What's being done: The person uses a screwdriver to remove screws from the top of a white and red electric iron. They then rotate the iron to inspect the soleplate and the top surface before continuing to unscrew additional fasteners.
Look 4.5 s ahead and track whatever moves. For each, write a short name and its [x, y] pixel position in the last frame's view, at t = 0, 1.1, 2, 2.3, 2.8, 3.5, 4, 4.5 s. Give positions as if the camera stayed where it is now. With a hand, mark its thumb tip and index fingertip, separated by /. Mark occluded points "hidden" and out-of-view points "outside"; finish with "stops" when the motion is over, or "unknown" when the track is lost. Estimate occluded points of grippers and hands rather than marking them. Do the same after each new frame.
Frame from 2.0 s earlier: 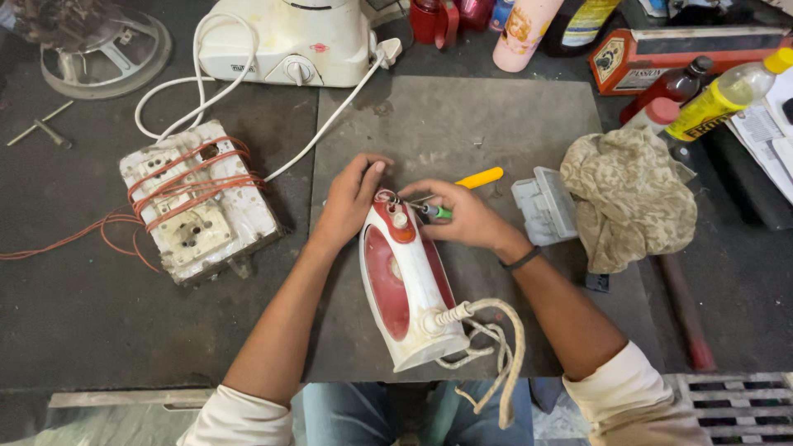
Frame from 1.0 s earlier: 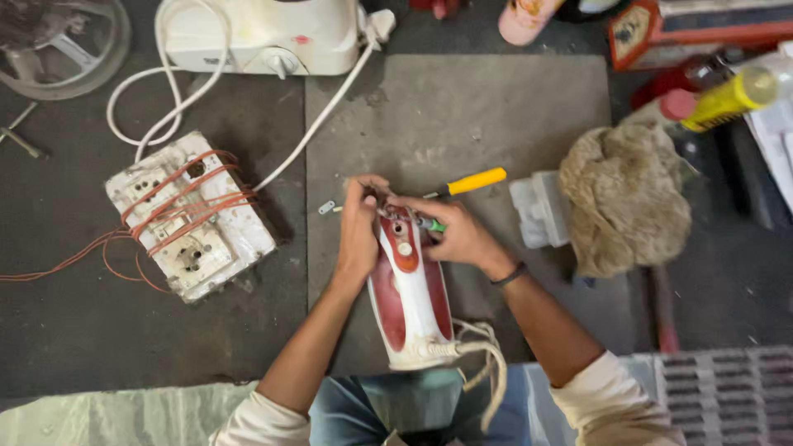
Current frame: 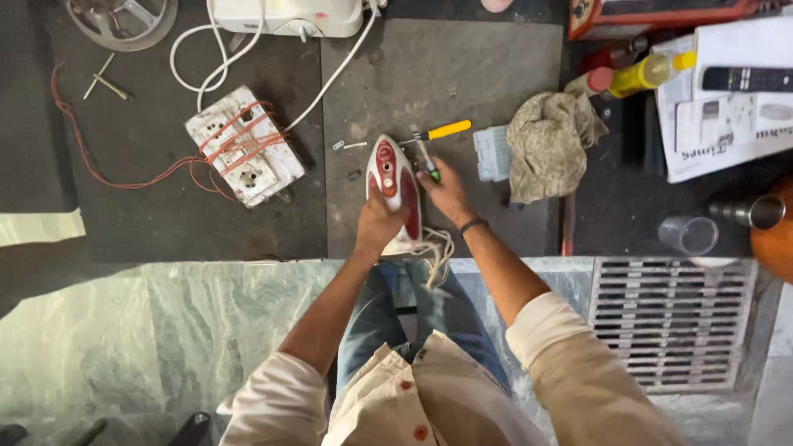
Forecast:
white and red electric iron: [393, 196] [383, 243] [387, 240] [387, 240] [388, 240] [384, 242] [374, 249] [369, 251]
green-handled screwdriver: [426, 160] [425, 194] [429, 187] [428, 187] [439, 197] [444, 221] [387, 240] hidden
left hand: [406, 208]/[378, 184] [403, 259]/[370, 226] [400, 262]/[374, 226] [402, 260]/[375, 224] [403, 262]/[377, 224] [400, 257]/[373, 223] [396, 264]/[385, 234] [398, 265]/[376, 236]
right hand: [418, 175]/[423, 160] [417, 230]/[418, 214] [425, 217]/[425, 208] [425, 219]/[425, 209] [442, 222]/[449, 202] [448, 232]/[449, 220] [398, 241]/[404, 243] [384, 246]/[391, 244]

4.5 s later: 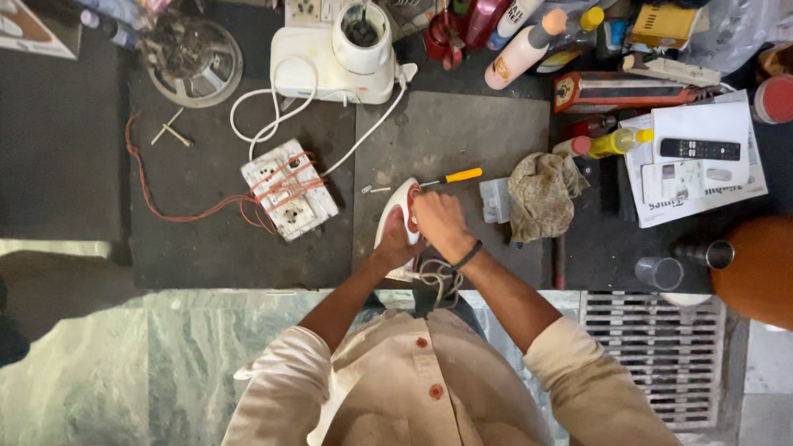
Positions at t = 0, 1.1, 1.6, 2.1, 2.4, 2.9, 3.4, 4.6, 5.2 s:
green-handled screwdriver: hidden hidden [493, 197] [482, 196] [474, 194] [467, 184] [467, 184] [467, 184] [470, 199]
left hand: [425, 240]/[406, 215] [429, 237]/[398, 207] [427, 237]/[399, 205] [415, 235]/[390, 209] [417, 234]/[394, 210] [425, 231]/[399, 209] [426, 232]/[407, 225] [421, 198]/[426, 198] [417, 196]/[421, 189]
right hand: [420, 221]/[425, 219] [429, 216]/[427, 206] [489, 200]/[490, 193] [471, 207]/[476, 204] [463, 210]/[473, 203] [450, 215]/[456, 205] [429, 203]/[432, 197] [432, 207]/[436, 185] [470, 203]/[475, 195]

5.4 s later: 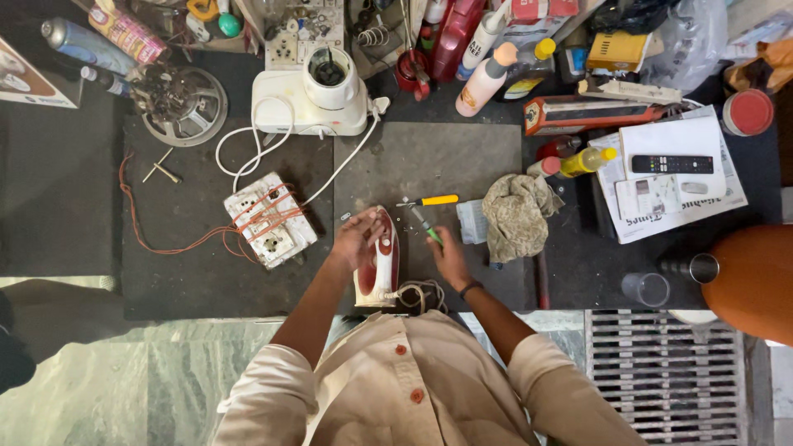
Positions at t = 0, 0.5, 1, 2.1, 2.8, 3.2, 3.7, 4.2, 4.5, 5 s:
white and red electric iron: [377, 259] [378, 263] [378, 261] [378, 259] [397, 249] stops
green-handled screwdriver: [428, 228] [415, 242] [409, 244] [423, 245] [436, 241] [442, 245] [435, 238] [420, 234] [413, 233] hidden
left hand: [372, 216]/[375, 213] [367, 214]/[367, 210] [370, 218]/[372, 212] [373, 232]/[367, 235] [409, 247]/[408, 244] [409, 247]/[407, 244] [411, 250]/[404, 245] [411, 252]/[401, 253] stops
right hand: [428, 238]/[433, 227] [419, 251]/[419, 238] [416, 253]/[417, 244] [427, 252]/[428, 242] [440, 247]/[444, 238] [443, 249]/[446, 241] [436, 241]/[440, 234] [425, 237]/[436, 235] [418, 235]/[430, 232] [413, 230]/[419, 225]

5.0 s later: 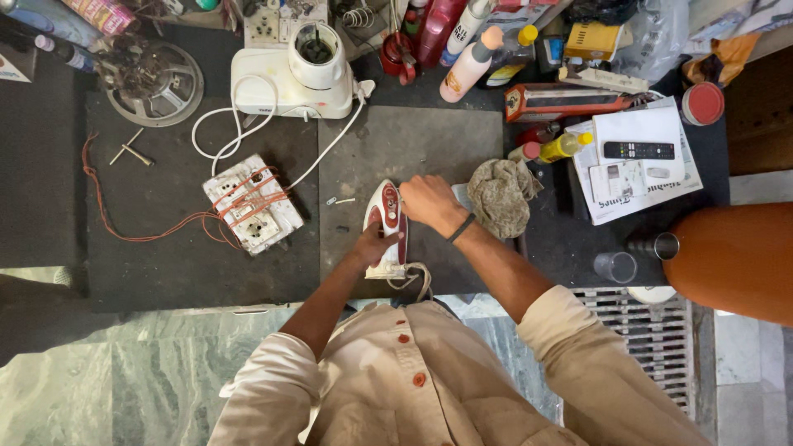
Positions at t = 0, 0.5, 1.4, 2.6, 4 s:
left hand: [401, 234]/[390, 231] [401, 235]/[387, 232] [407, 226]/[393, 216] [393, 210]/[395, 206] [390, 209]/[391, 207]
right hand: [408, 203]/[414, 200] [406, 200]/[411, 201] [401, 214]/[399, 204] [386, 196]/[401, 193] [390, 207]/[397, 193]

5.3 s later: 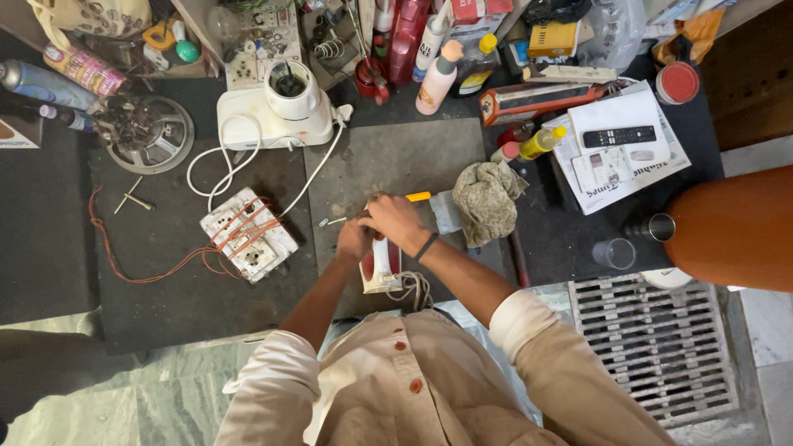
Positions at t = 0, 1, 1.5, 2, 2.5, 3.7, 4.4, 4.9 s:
left hand: [376, 225]/[378, 225] [376, 230]/[377, 231] [375, 228]/[375, 226] [376, 228]/[373, 222] [374, 228]/[373, 219] [370, 224]/[370, 206] [375, 230]/[376, 217] [375, 228]/[375, 217]

